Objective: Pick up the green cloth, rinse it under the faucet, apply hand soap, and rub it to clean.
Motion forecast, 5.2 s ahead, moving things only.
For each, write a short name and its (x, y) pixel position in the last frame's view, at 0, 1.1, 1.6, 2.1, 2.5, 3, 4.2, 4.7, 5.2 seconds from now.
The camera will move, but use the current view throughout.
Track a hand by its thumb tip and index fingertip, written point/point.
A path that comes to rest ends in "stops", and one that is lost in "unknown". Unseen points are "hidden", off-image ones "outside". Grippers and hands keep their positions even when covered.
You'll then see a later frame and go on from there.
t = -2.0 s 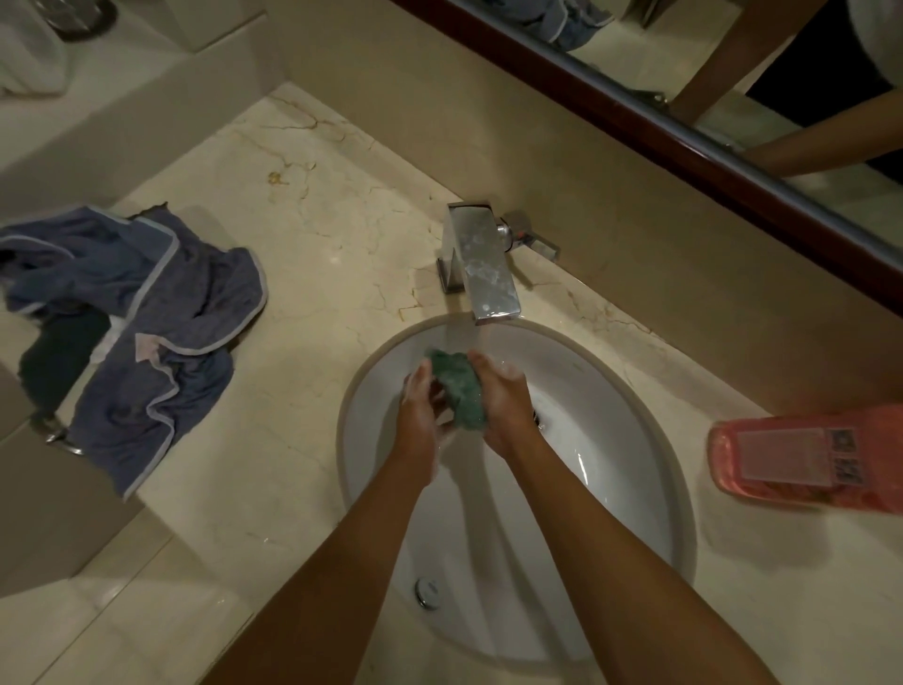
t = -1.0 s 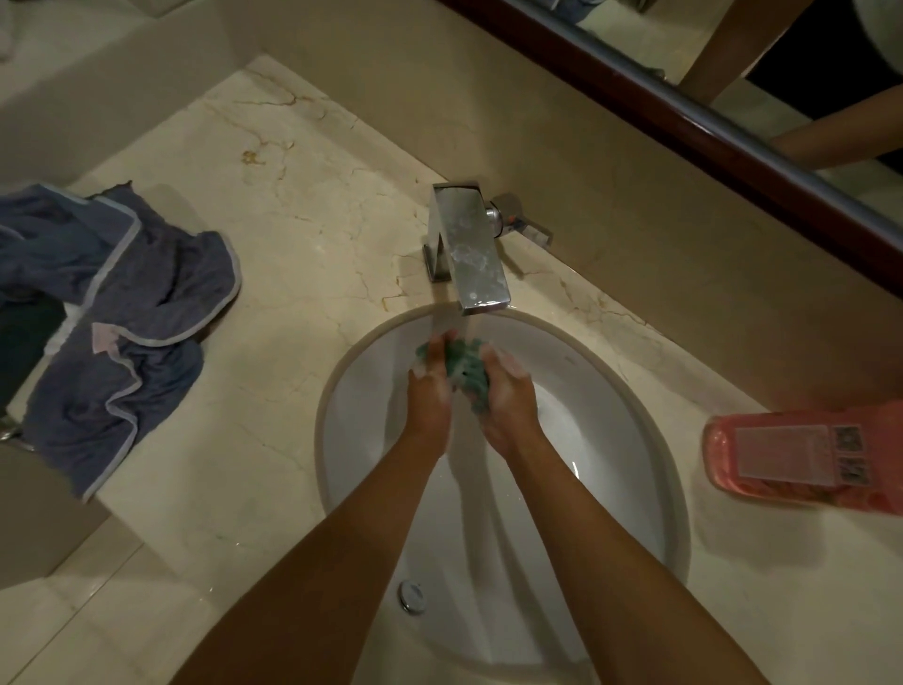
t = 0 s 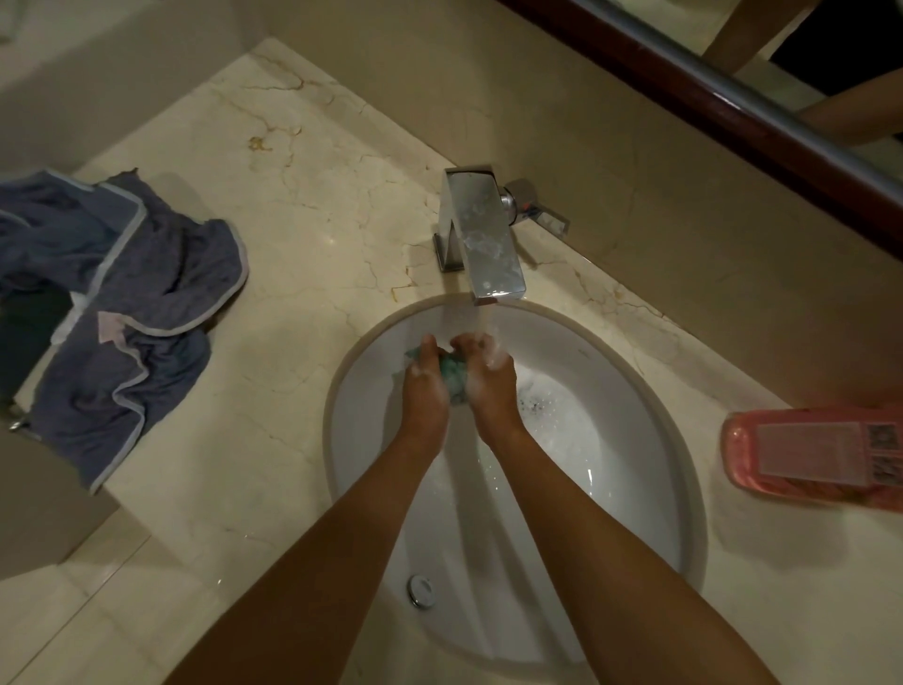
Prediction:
green cloth: (453, 374) (488, 382) (466, 370) (460, 363) (483, 372) (498, 365) (466, 358) (488, 375) (490, 359)
left hand: (429, 339)/(458, 353) (478, 335)/(498, 336) (460, 338)/(475, 331) (445, 332)/(464, 330) (460, 307)/(478, 338) (493, 310)/(507, 339) (457, 330)/(485, 330) (479, 340)/(500, 347) (483, 314)/(500, 322)
right hand: (460, 337)/(451, 346) (488, 354)/(472, 353) (491, 315)/(464, 333) (455, 323)/(440, 322) (493, 346)/(459, 349) (499, 349)/(479, 349) (473, 316)/(447, 336) (497, 336)/(471, 339) (491, 343)/(473, 332)

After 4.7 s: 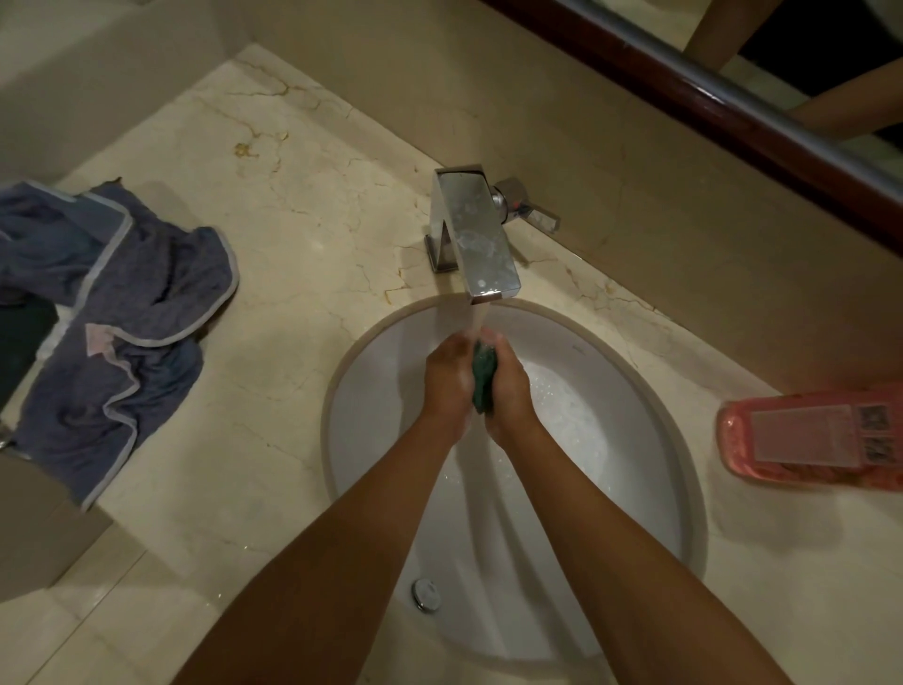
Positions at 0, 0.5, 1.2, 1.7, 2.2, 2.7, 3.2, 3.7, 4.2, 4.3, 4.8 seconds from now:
green cloth: (484, 374) (486, 358) (466, 353) (473, 361) (465, 367) (472, 367) (469, 376) (466, 379) (477, 368) (482, 370) (485, 372)
left hand: (474, 340)/(495, 347) (477, 314)/(495, 321) (461, 319)/(481, 330) (456, 317)/(482, 332) (454, 337)/(483, 342) (464, 352)/(478, 354) (449, 323)/(462, 329) (453, 330)/(483, 365) (447, 315)/(470, 325) (458, 313)/(475, 326) (474, 324)/(490, 329)
right hand: (492, 336)/(466, 339) (486, 342)/(468, 332) (470, 318)/(456, 322) (478, 327)/(458, 327) (471, 321)/(456, 334) (481, 343)/(468, 331) (491, 353)/(472, 358) (488, 330)/(472, 327) (491, 349)/(482, 340) (499, 350)/(487, 343) (507, 346)/(481, 335)

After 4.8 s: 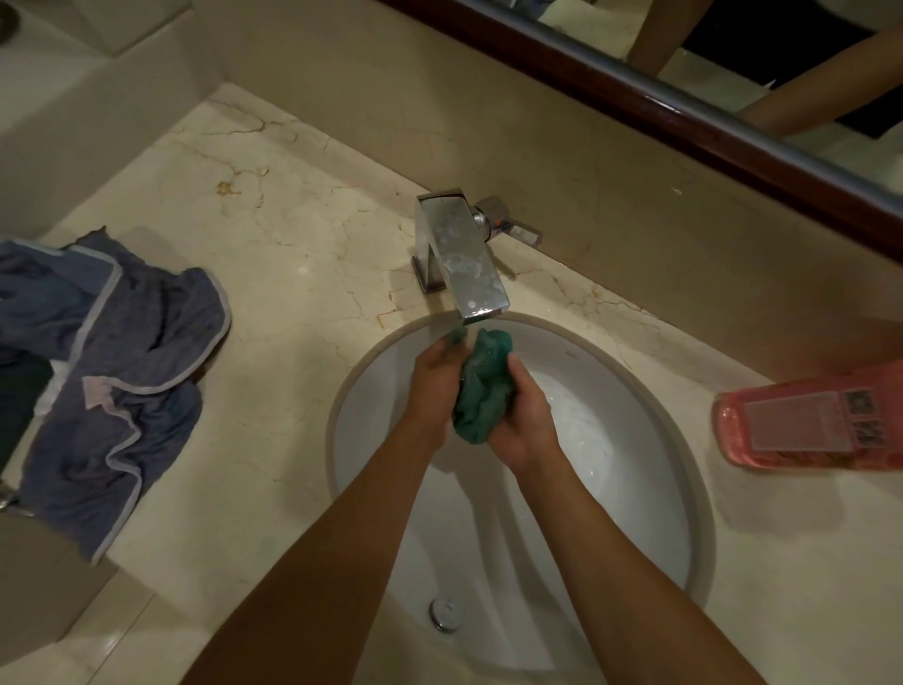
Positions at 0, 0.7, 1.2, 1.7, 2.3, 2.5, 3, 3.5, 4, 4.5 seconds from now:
green cloth: (483, 386) (454, 385) (450, 381) (457, 379) (480, 385) (482, 393) (498, 382) (497, 370) (491, 380) (485, 391)
left hand: (468, 340)/(484, 343) (462, 360)/(457, 362) (417, 338)/(439, 334) (420, 350)/(433, 346) (460, 342)/(480, 354) (466, 339)/(479, 351) (464, 345)/(474, 363) (458, 352)/(481, 360) (456, 353)/(469, 352) (461, 356)/(482, 352)
right hand: (502, 358)/(475, 350) (478, 349)/(459, 342) (500, 358)/(478, 363) (496, 348)/(460, 344) (498, 346)/(479, 354) (515, 344)/(480, 363) (522, 350)/(509, 346) (529, 343)/(504, 335) (518, 358)/(523, 347) (507, 349)/(479, 361)

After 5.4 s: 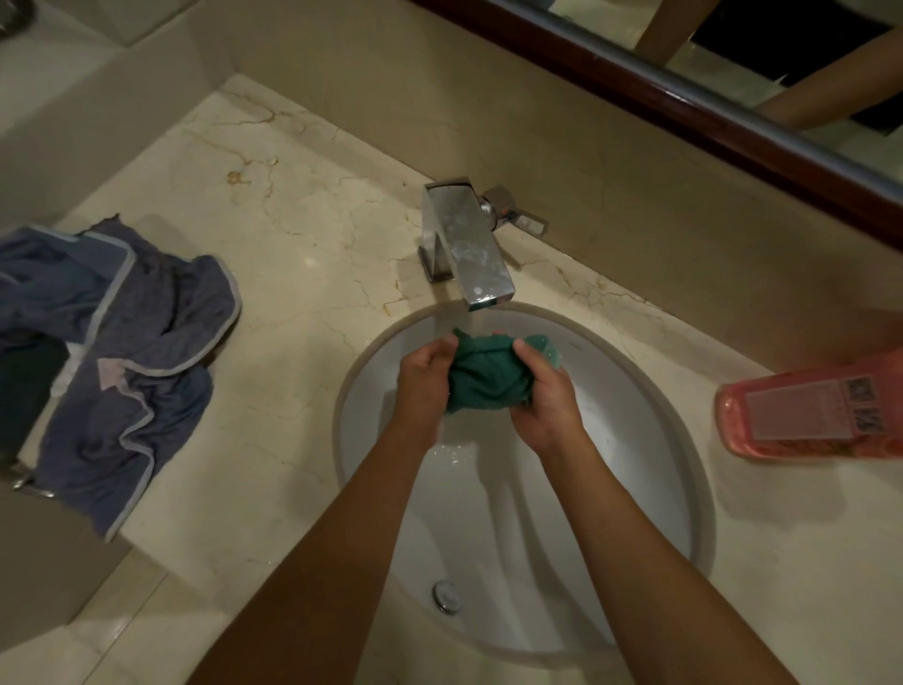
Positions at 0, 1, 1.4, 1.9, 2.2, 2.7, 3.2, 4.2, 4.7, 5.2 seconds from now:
green cloth: (488, 371) (480, 373) (482, 363) (475, 369) (491, 367) (470, 378) (456, 368) (458, 377) stops
left hand: (452, 340)/(472, 346) (455, 340)/(476, 349) (465, 329)/(478, 338) (448, 315)/(470, 325) (467, 337)/(484, 363) (440, 320)/(470, 350) (431, 350)/(443, 336) (455, 367)/(459, 358) (450, 338)/(463, 350) (440, 341)/(453, 340)
right hand: (509, 344)/(495, 342) (499, 336)/(498, 343) (495, 326)/(499, 334) (484, 336)/(481, 334) (516, 331)/(509, 329) (503, 322)/(469, 333) (487, 331)/(479, 335) (461, 336)/(462, 339) (466, 324)/(454, 348) (483, 339)/(465, 346)

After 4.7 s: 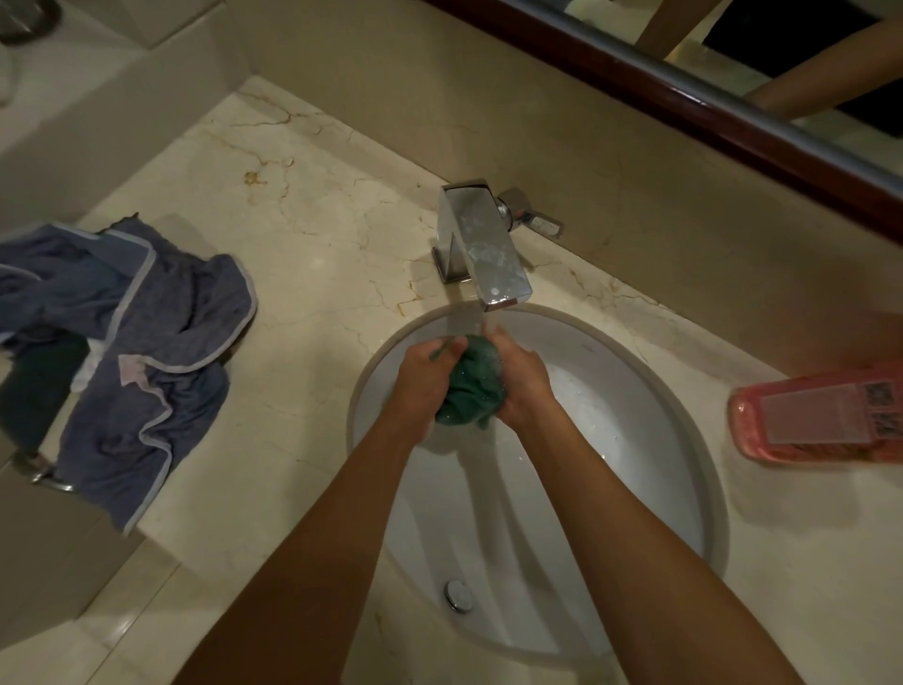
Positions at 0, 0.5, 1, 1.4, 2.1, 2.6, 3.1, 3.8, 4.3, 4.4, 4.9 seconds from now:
left hand: (463, 338)/(476, 350) (453, 341)/(465, 341) (462, 350)/(481, 334) (461, 346)/(477, 333) (459, 361)/(476, 349) (438, 327)/(465, 349) (506, 356)/(499, 387) (434, 329)/(463, 343) (453, 328)/(472, 334) (460, 330)/(474, 335) (446, 327)/(460, 324)
right hand: (480, 324)/(467, 348) (496, 340)/(478, 347) (499, 334)/(481, 349) (483, 334)/(471, 351) (506, 323)/(488, 339) (481, 348)/(469, 354) (493, 322)/(475, 327) (492, 337)/(470, 344) (508, 330)/(486, 340) (515, 324)/(489, 333) (476, 327)/(475, 335)

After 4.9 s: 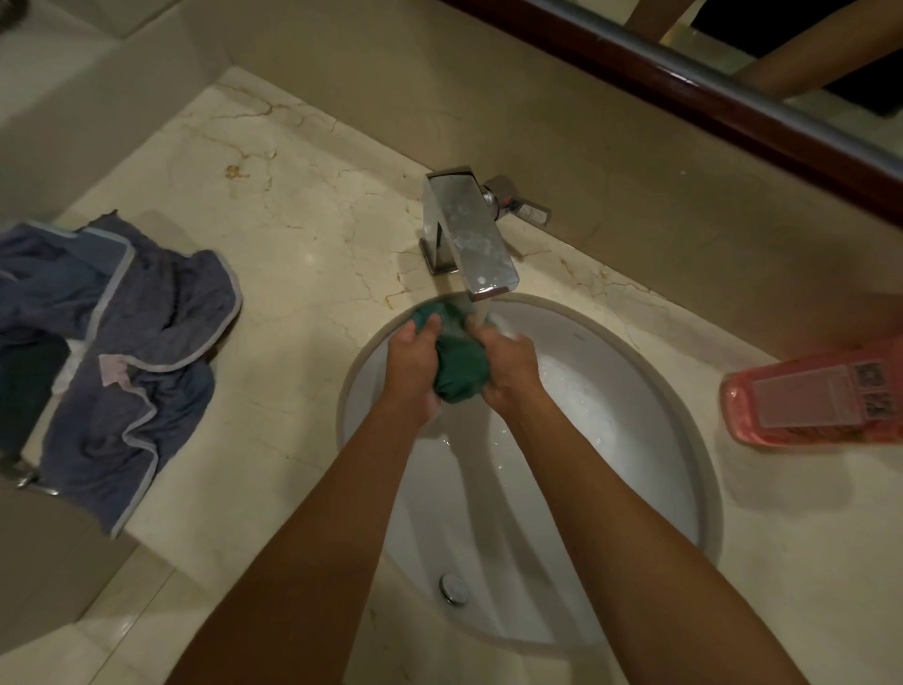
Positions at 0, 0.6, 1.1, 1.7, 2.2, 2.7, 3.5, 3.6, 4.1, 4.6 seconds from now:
green cloth: (457, 357) (474, 370) (484, 367) (471, 364) (470, 363) (472, 351) (469, 364) (470, 367) (475, 353) (472, 372)
left hand: (436, 320)/(450, 317) (457, 321)/(472, 327) (458, 310)/(475, 316) (477, 332)/(476, 358) (435, 324)/(450, 325) (439, 315)/(456, 316) (439, 331)/(451, 329) (446, 335)/(458, 333) (457, 347)/(452, 329) (429, 329)/(440, 360)
right hand: (465, 319)/(465, 326) (488, 320)/(474, 338) (497, 321)/(487, 332) (482, 337)/(472, 324) (491, 325)/(485, 325) (509, 319)/(495, 319) (485, 327)/(485, 331) (485, 323)/(485, 334) (505, 308)/(492, 315) (499, 314)/(465, 324)

